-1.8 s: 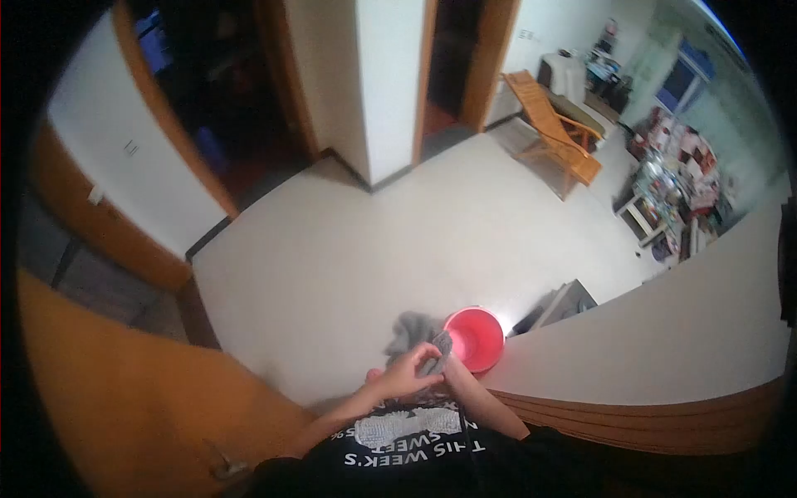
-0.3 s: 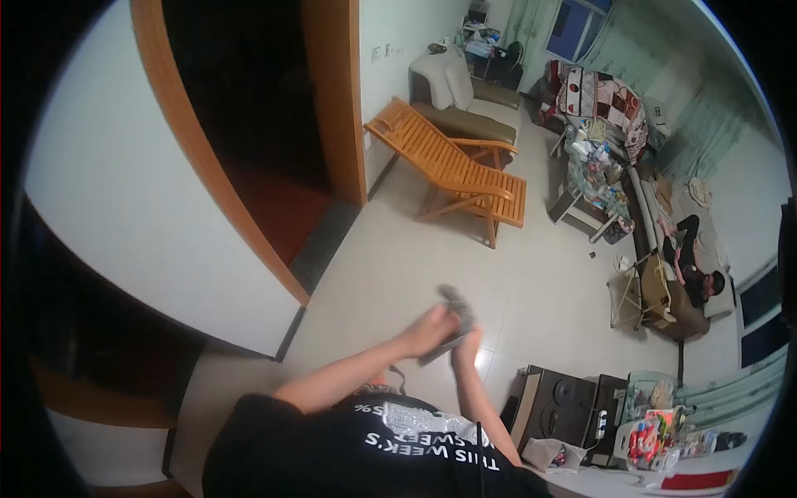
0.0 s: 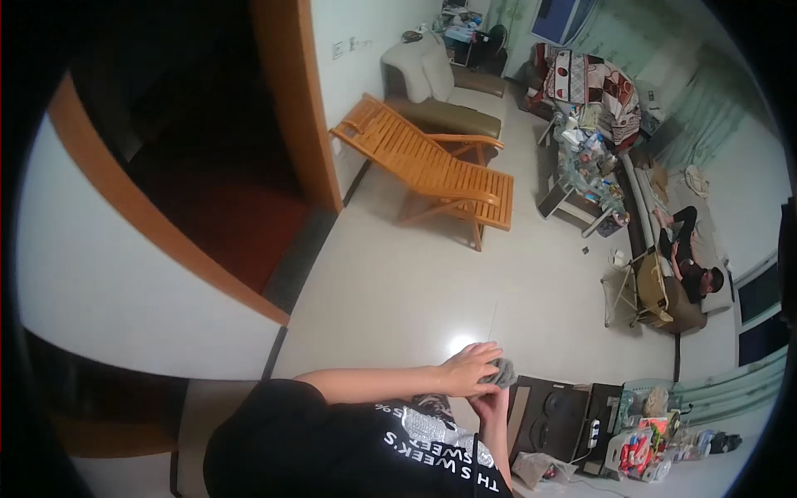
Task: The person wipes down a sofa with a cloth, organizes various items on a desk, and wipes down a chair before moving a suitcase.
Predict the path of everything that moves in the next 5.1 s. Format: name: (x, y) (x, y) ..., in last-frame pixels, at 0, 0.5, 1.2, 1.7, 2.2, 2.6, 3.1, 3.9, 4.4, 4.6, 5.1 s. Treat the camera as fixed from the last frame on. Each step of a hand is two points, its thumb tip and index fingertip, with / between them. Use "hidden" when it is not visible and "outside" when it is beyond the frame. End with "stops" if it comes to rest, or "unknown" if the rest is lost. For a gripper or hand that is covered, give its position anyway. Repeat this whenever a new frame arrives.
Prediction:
light gray cleaning cloth: (501, 372) (561, 280) (607, 176) (608, 148) (582, 111) (565, 89) (545, 71) (504, 55) (442, 38) (427, 40) (428, 33)
left hand: (494, 391)/(501, 361) (569, 258)/(569, 255) (611, 151)/(609, 150) (587, 128)/(581, 118) (563, 112)/(557, 109) (550, 85)/(547, 85) (530, 73)/(528, 73) (491, 57)/(489, 57) (446, 44)/(443, 41) (428, 37)/(424, 31) (424, 34)/(414, 30)
right hand: (510, 367)/(494, 358) (564, 280)/(554, 277) (588, 177)/(588, 183) (598, 142)/(599, 143) (575, 108)/(575, 107) (564, 93)/(564, 92) (540, 72)/(538, 71) (501, 55)/(499, 54) (440, 42)/(437, 40) (429, 44)/(426, 42) (428, 35)/(426, 34)

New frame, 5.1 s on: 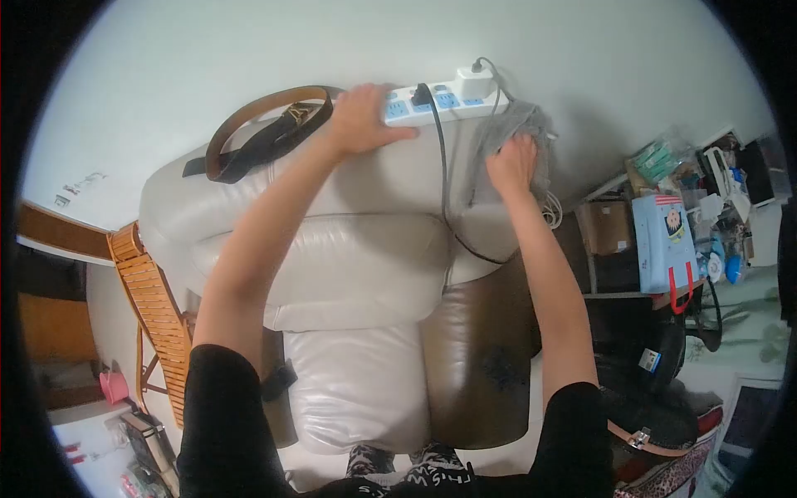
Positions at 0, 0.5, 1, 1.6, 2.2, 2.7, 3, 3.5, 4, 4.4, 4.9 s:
light gray cleaning cloth: (513, 139) (426, 149) (435, 151) (512, 221) (365, 165) (219, 139) (146, 188) (190, 287) (199, 251) (422, 217) (251, 220)
white power strip: (442, 102) (449, 82) (431, 101) (445, 98) stops
brown and black leather belt: (264, 132) (264, 132) (264, 132) (264, 132) (210, 187) (226, 445) (249, 457) (250, 460) (247, 441) (255, 436) (212, 405)
left hand: (411, 133)/(392, 86) (428, 98)/(394, 55) (405, 121)/(377, 78) (410, 119)/(385, 84) (215, 231)/(205, 227) (237, 453)/(234, 452) (260, 471)/(257, 473) (257, 469)/(255, 470) (254, 455)/(252, 455) (257, 452)/(254, 450) (208, 414)/(194, 401)
right hand: (498, 147)/(503, 135) (416, 116)/(417, 87) (434, 110)/(436, 92) (508, 241)/(509, 229) (366, 180)/(374, 143) (215, 152)/(231, 128) (141, 200)/(147, 178) (195, 289)/(190, 284) (217, 264)/(203, 243) (419, 233)/(426, 213) (257, 254)/(249, 236)

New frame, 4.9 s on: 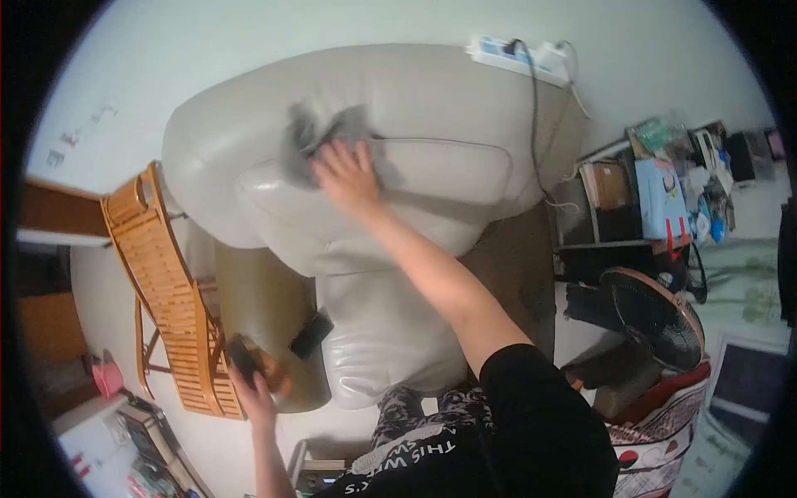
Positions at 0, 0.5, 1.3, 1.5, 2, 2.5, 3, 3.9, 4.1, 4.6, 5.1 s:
light gray cleaning cloth: (330, 139) (472, 156) (500, 236) (537, 214) (543, 243) (547, 272) (550, 298) (481, 287) (484, 373) (515, 250) (534, 335)
brown and black leather belt: (255, 365) (326, 31) (355, 79) stops
dark gray crumpled cloth: (529, 306) (531, 306) (534, 304) (534, 304) (498, 247) (497, 245) (516, 315) (432, 355) (418, 354) (448, 314) (505, 231)
left hand: (256, 375)/(234, 363) (326, 52)/(329, 31) (489, 284)/(495, 278) (533, 323)/(540, 312) (507, 258)/(505, 253) (507, 259)/(506, 251) (522, 328)/(522, 319) (435, 356)/(429, 350) (423, 354)/(416, 347) (453, 315)/(448, 308) (507, 272)/(512, 261)
right hand: (332, 175)/(326, 157) (469, 182)/(482, 164) (497, 240)/(496, 231) (527, 228)/(530, 218) (523, 167)/(525, 157) (526, 187)/(530, 177) (544, 312)/(550, 301) (478, 320)/(475, 309) (498, 386)/(489, 384) (501, 281)/(505, 265) (523, 344)/(539, 332)

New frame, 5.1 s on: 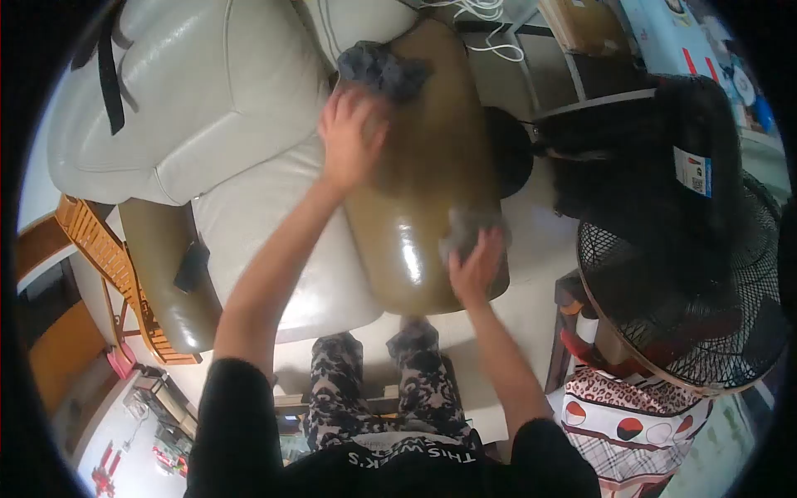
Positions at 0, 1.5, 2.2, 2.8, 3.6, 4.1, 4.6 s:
light gray cleaning cloth: (473, 237) (254, 175) (270, 336) (308, 170) (349, 258) (237, 120) (157, 179)
black smartphone: (192, 266) (197, 272) (193, 344) (209, 357) (262, 244) (262, 270) (262, 270)
left hand: (379, 128)/(378, 106) (206, 292)/(187, 269) (200, 357)/(184, 337) (217, 370)/(201, 350) (267, 266)/(244, 241) (165, 285)/(146, 281) (164, 287)/(148, 281)
right hand: (455, 251)/(481, 231) (248, 189)/(257, 178) (277, 343)/(275, 338) (306, 196)/(309, 179) (347, 286)/(359, 274) (242, 128)/(250, 132) (163, 190)/(157, 187)

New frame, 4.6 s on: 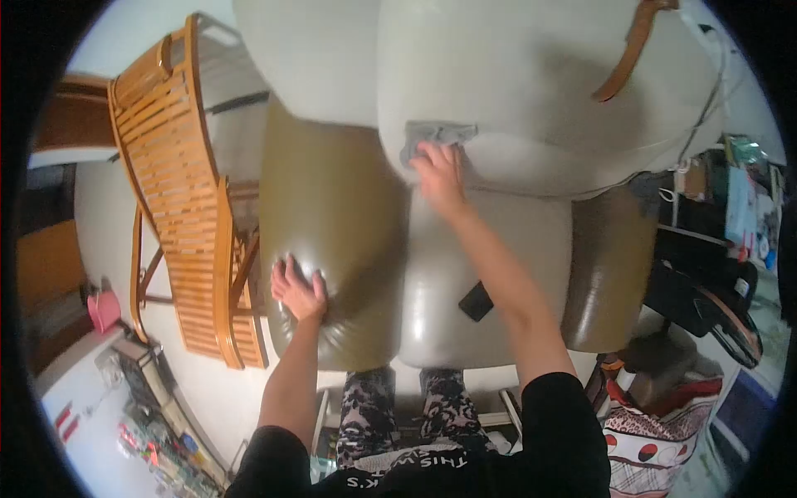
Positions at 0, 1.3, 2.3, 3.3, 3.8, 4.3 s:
light gray cleaning cloth: (436, 141) outside (337, 180) (288, 75) (276, 70) (262, 299)
left hand: (316, 274)/(288, 258) (318, 279)/(288, 260) (317, 278)/(289, 260) (277, 235)/(257, 225) (279, 236)/(257, 224) (228, 327)/(208, 324)
right hand: (434, 159)/(431, 150) outside (337, 174)/(347, 153) (282, 79)/(299, 56) (270, 69)/(278, 50) (266, 311)/(259, 300)

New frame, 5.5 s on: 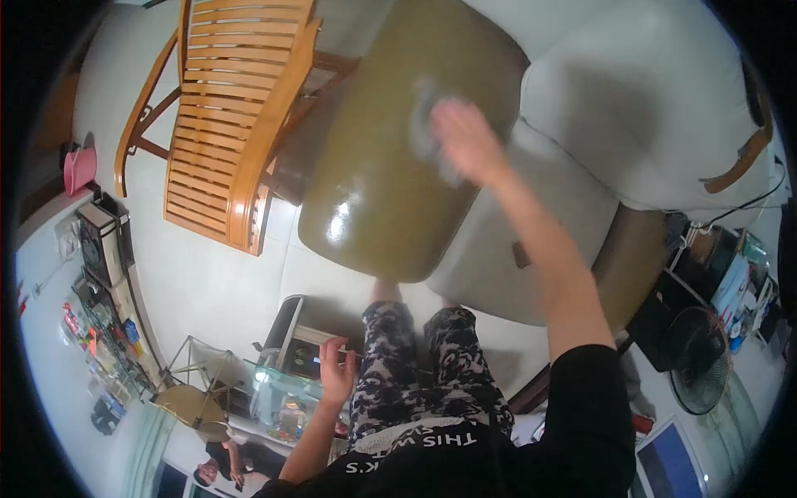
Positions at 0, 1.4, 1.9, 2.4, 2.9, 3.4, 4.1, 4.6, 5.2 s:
light gray cleaning cloth: (433, 127) (478, 224) (465, 292) (541, 311) (448, 357) (456, 396) (504, 435) (554, 463) (577, 448)
black smartphone: (521, 254) (521, 254) (521, 254) (521, 254) (546, 237) (497, 233) (517, 273) hidden hidden
left hand: (351, 355)/(346, 343) (377, 187)/(360, 166) (367, 179)/(353, 157) (453, 266)/(477, 247) (536, 261)/(543, 229) (493, 259)/(495, 219) (491, 285)/(483, 271) (572, 350)/(571, 339) (615, 411)/(618, 406)
right hand: (451, 145)/(439, 124) (467, 215)/(493, 212) (457, 306)/(457, 298) (526, 314)/(535, 310) (446, 370)/(446, 361) (460, 395)/(453, 391) (496, 442)/(500, 438) (557, 466)/(554, 462) (582, 452)/(578, 449)

